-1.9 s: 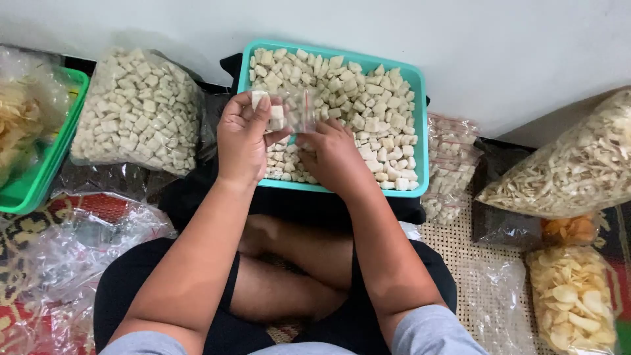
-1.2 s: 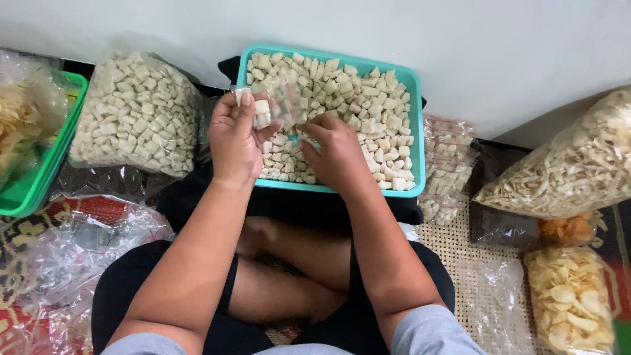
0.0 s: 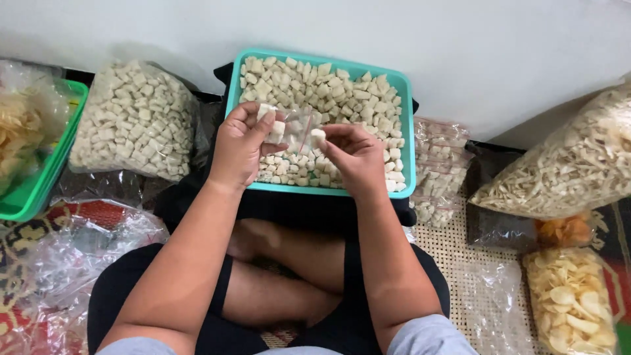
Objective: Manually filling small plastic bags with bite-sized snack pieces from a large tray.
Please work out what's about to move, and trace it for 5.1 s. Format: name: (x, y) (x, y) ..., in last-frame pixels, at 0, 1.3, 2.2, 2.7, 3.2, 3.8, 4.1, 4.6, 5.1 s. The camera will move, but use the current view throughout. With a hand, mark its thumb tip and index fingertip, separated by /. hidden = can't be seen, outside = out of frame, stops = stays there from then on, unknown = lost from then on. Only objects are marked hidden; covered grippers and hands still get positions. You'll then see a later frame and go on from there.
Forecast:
small clear zip bag of snack pieces: (289, 126) (298, 138) (294, 137) (295, 137) (293, 138) (294, 137) (294, 138) (275, 118) (278, 119)
left hand: (270, 113)/(264, 111) (302, 140)/(287, 119) (295, 130)/(281, 112) (295, 133)/(285, 112) (289, 126)/(284, 109) (288, 127)/(275, 98) (286, 129)/(276, 100) (259, 110)/(256, 100) (252, 108)/(261, 101)
right hand: (317, 143)/(324, 128) (316, 141)/(320, 134) (317, 142)/(309, 136) (318, 142)/(311, 136) (314, 148)/(302, 133) (320, 141)/(312, 132) (318, 144)/(308, 142) (316, 146)/(314, 133) (301, 162)/(296, 152)

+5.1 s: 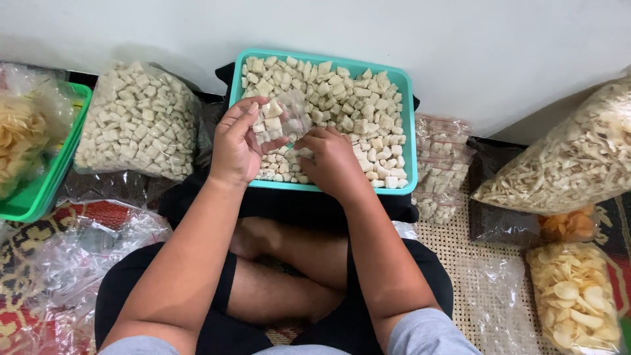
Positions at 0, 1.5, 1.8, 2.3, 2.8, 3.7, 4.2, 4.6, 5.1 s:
small clear zip bag of snack pieces: (280, 117) (290, 129) (274, 117) (276, 118) (279, 119) (283, 122) (290, 130) (290, 136) (297, 134)
white snack piece: hidden (317, 132) (307, 131) (305, 145) hidden hidden hidden hidden hidden
white snack piece: hidden hidden hidden hidden hidden (317, 124) (312, 140) (308, 148) hidden
left hand: (254, 106)/(263, 100) (272, 115)/(280, 108) (253, 108)/(260, 99) (253, 108)/(259, 98) (257, 109)/(264, 100) (261, 110)/(268, 103) (272, 116)/(278, 110) (281, 123)/(284, 113) (282, 124)/(284, 115)
right hand: (302, 160)/(297, 151) (316, 133)/(321, 125) (315, 138)/(317, 131) (309, 153)/(305, 139) (304, 161)/(299, 151) (325, 128)/(320, 120) (309, 141)/(312, 131) (305, 147)/(308, 136) (321, 139)/(312, 146)

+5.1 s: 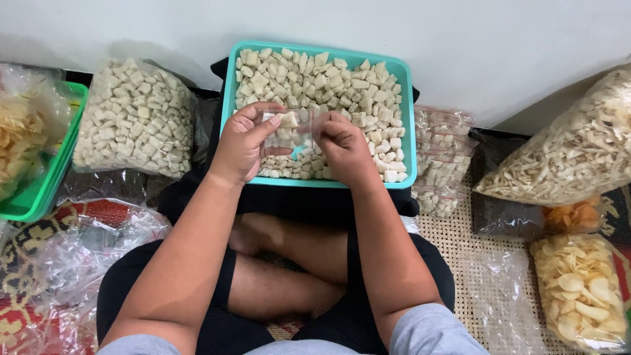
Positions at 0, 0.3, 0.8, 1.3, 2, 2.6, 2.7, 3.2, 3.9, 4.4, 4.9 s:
small clear zip bag of snack pieces: (293, 128) (288, 124) (285, 122) (288, 125) (303, 138) (303, 137) (303, 137) (290, 119) (295, 128) (294, 127) (297, 136)
left hand: (278, 118)/(279, 109) (271, 113)/(273, 106) (268, 112)/(271, 103) (271, 112)/(274, 104) (288, 125)/(297, 118) (287, 127)/(294, 119) (289, 129)/(296, 120) (270, 114)/(274, 104) (276, 120)/(280, 109) (277, 119)/(281, 110) (283, 124)/(288, 114)
right hand: (317, 133)/(308, 139) (324, 138)/(313, 135) (318, 166)/(313, 159) (326, 134)/(329, 124) (324, 135)/(328, 126) (323, 134)/(329, 130) (323, 133)/(331, 129) (334, 126)/(329, 120) (323, 147)/(327, 142) (327, 134)/(326, 125) (322, 130)/(329, 121)

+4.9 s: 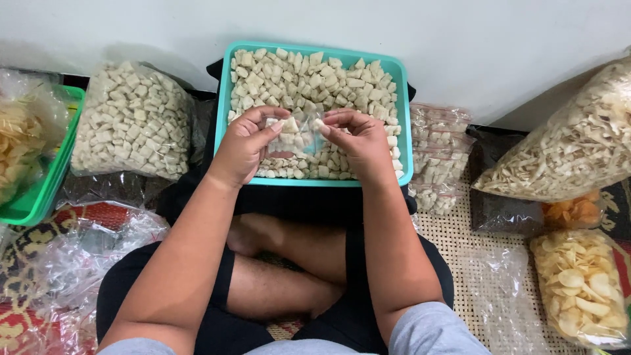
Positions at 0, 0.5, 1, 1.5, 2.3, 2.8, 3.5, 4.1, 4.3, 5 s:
small clear zip bag of snack pieces: (294, 135) (297, 138) (293, 137) (292, 135) (283, 124) (282, 124) (288, 133) (290, 134) (289, 134) (287, 139)
white snack piece: hidden hidden hidden hidden hidden (324, 115) (308, 124) hidden hidden hidden
left hand: (280, 124)/(285, 114) (285, 131)/(289, 122) (280, 124)/(284, 117) (279, 123)/(281, 114) (264, 114)/(266, 105) (265, 115)/(266, 106) (277, 121)/(280, 112) (277, 121)/(280, 113) (276, 121)/(279, 113) (292, 133)/(277, 119)
right hand: (319, 129)/(325, 120) (315, 135)/(323, 129) (318, 136)/(312, 136) (316, 134)/(308, 131) (306, 150)/(317, 146) (324, 122)/(333, 108) (314, 129)/(314, 122) (315, 125)/(312, 124) (317, 123)/(311, 121) (309, 137)/(306, 129)

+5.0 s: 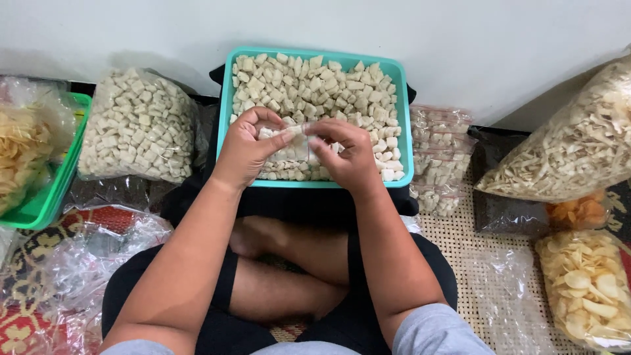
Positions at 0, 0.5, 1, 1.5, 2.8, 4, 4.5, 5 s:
small clear zip bag of snack pieces: (288, 141) (299, 145) (313, 145) (385, 151) (459, 146) hidden hidden hidden
left hand: (293, 136)/(278, 122) (300, 143)/(293, 128) (307, 129)/(303, 124) (369, 128)/(364, 128) (442, 152)/(431, 150) (265, 228)/(267, 208) (201, 209)/(207, 199) (203, 221)/(202, 218)
right hand: (309, 138)/(307, 131) (313, 135)/(323, 115) (319, 133)/(319, 125) (397, 122)/(392, 125) (474, 150)/(472, 148) (270, 219)/(271, 205) (232, 215)/(227, 206) (225, 217)/(221, 213)

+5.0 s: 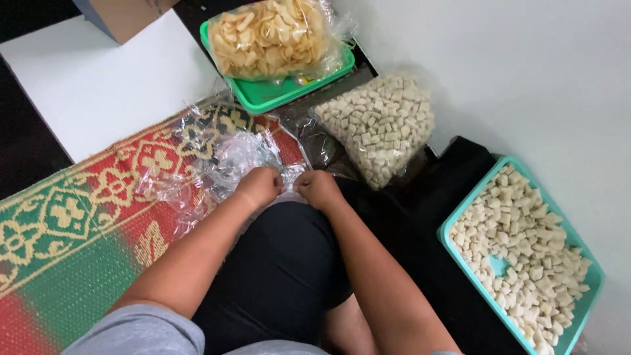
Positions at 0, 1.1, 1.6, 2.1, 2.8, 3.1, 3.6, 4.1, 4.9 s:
small empty clear zip bag: (290, 181) (357, 138) (403, 117) (414, 115) (399, 119) (395, 123) (396, 124) (393, 122) (372, 102)
left hand: (280, 190)/(278, 188) (350, 165)/(346, 138) (402, 114)/(398, 117) (407, 124)/(393, 125) (394, 120)/(389, 116) (390, 118)/(386, 115) (406, 149)/(410, 102) (403, 138)/(393, 112) (400, 112)/(380, 92)
right hand: (298, 189)/(295, 185) (377, 130)/(379, 132) (414, 120)/(415, 117) (427, 116)/(419, 111) (412, 123)/(415, 128) (405, 128)/(410, 121) (406, 139)/(408, 136) (406, 138)/(400, 137) (393, 142)/(392, 126)

